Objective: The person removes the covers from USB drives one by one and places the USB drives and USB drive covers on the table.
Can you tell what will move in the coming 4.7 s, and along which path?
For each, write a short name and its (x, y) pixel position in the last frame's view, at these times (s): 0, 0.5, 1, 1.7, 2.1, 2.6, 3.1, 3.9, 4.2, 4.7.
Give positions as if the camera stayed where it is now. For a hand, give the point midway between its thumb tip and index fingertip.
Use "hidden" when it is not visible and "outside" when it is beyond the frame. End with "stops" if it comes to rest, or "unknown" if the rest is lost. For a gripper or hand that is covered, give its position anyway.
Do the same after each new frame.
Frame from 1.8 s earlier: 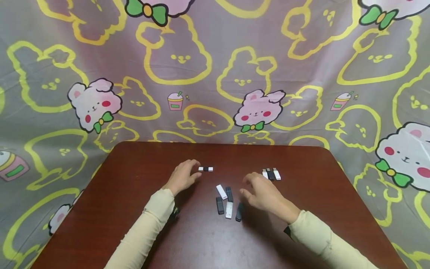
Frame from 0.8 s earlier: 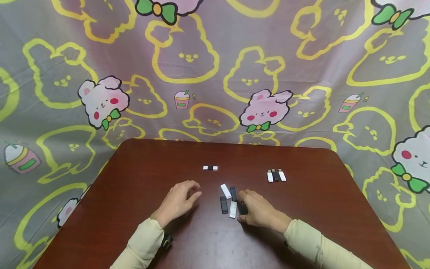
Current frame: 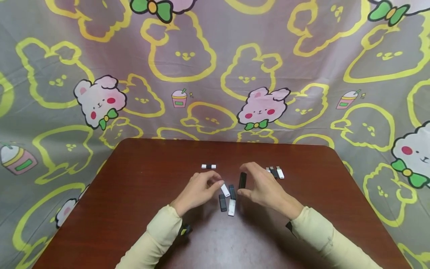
black USB drive: (242, 182) (241, 184) (248, 178) (248, 181) (245, 182) (243, 183) (264, 173) (269, 151) (267, 152) (263, 167)
left hand: (222, 183) (240, 177) (243, 175) (245, 182) (241, 183) (238, 184) (200, 163) (211, 172) (214, 176) (215, 180)
right hand: (239, 182) (237, 181) (241, 183) (241, 189) (238, 190) (234, 190) (259, 181) (271, 159) (269, 159) (265, 172)

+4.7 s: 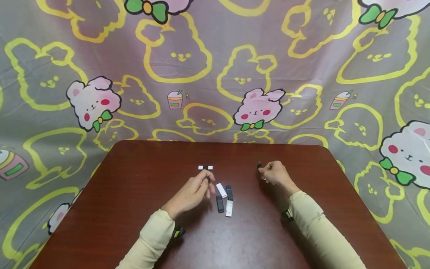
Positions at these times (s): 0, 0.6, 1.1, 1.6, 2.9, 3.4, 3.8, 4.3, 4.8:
left hand: (212, 181) (211, 179) (217, 183) (219, 174) (219, 165) (217, 169) (216, 168) (202, 164) (187, 182)
right hand: (261, 173) (260, 179) (264, 179) (265, 179) (263, 170) (261, 171) (258, 171) (245, 176) (226, 180)

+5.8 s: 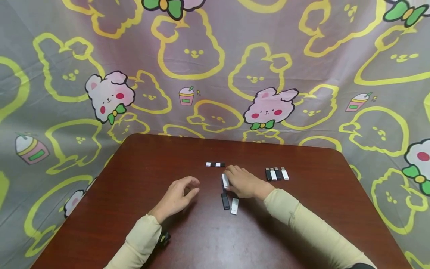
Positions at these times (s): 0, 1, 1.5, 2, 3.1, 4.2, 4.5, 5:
white USB drive: (226, 182) (235, 172) (236, 175) (237, 174) (243, 177) (266, 153) (266, 161) (264, 173)
white USB cap: (224, 176) (234, 165) (234, 167) (232, 165) (224, 165) hidden hidden hidden
left hand: (198, 187) (218, 179) (232, 169) (237, 169) (230, 169) (233, 173) (231, 175) (227, 176)
right hand: (225, 182) (234, 172) (235, 174) (235, 174) (238, 177) (266, 158) (267, 166) (265, 176)

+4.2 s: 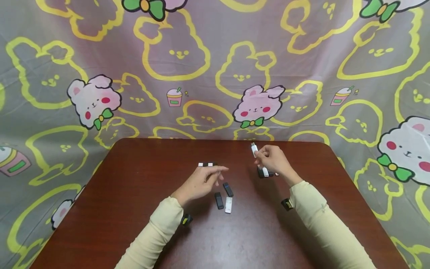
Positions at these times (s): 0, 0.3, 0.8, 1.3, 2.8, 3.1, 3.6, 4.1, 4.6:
white USB drive: (255, 150) (256, 158) (255, 170) stops
left hand: (224, 172) (222, 174) (219, 176) (217, 175) (222, 158) (222, 163) (221, 165) (218, 165) (212, 158)
right hand: (257, 156) (258, 163) (256, 173) (257, 177) (261, 174) (263, 175) (265, 176) (264, 174) (257, 170)

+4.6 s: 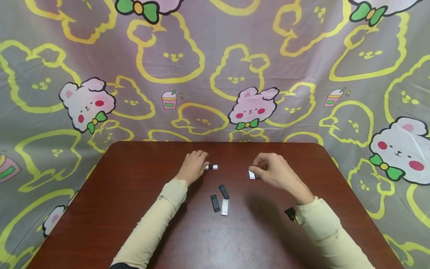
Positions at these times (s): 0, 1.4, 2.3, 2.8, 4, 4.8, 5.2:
dark blue-black USB drive: (224, 192) (223, 192) (226, 178) (227, 173) hidden (227, 175) (233, 161)
dark blue-black USB cap: (222, 186) (221, 186) (225, 172) (226, 166) hidden hidden (213, 163)
left hand: (208, 160) (187, 198) (198, 187) (210, 178) (227, 170) (223, 172) (221, 166)
right hand: (252, 171) (223, 193) (225, 178) (226, 173) (225, 178) (225, 181) (235, 169)

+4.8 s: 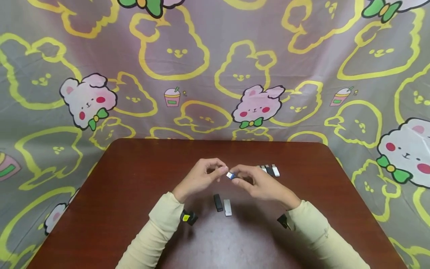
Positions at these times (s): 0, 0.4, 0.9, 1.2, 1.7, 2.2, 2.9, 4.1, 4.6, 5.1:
dark blue-black USB drive: (232, 176) (238, 161) (251, 152) (250, 158) (249, 170) (249, 172) stops
left hand: (228, 172) (225, 166) (225, 166) (224, 172) (226, 174) (229, 173) (223, 172) (225, 166) (224, 166) (215, 156)
right hand: (230, 182) (240, 170) (253, 160) (251, 166) (249, 177) (251, 181) (256, 173) (257, 174) (257, 178) (246, 178)

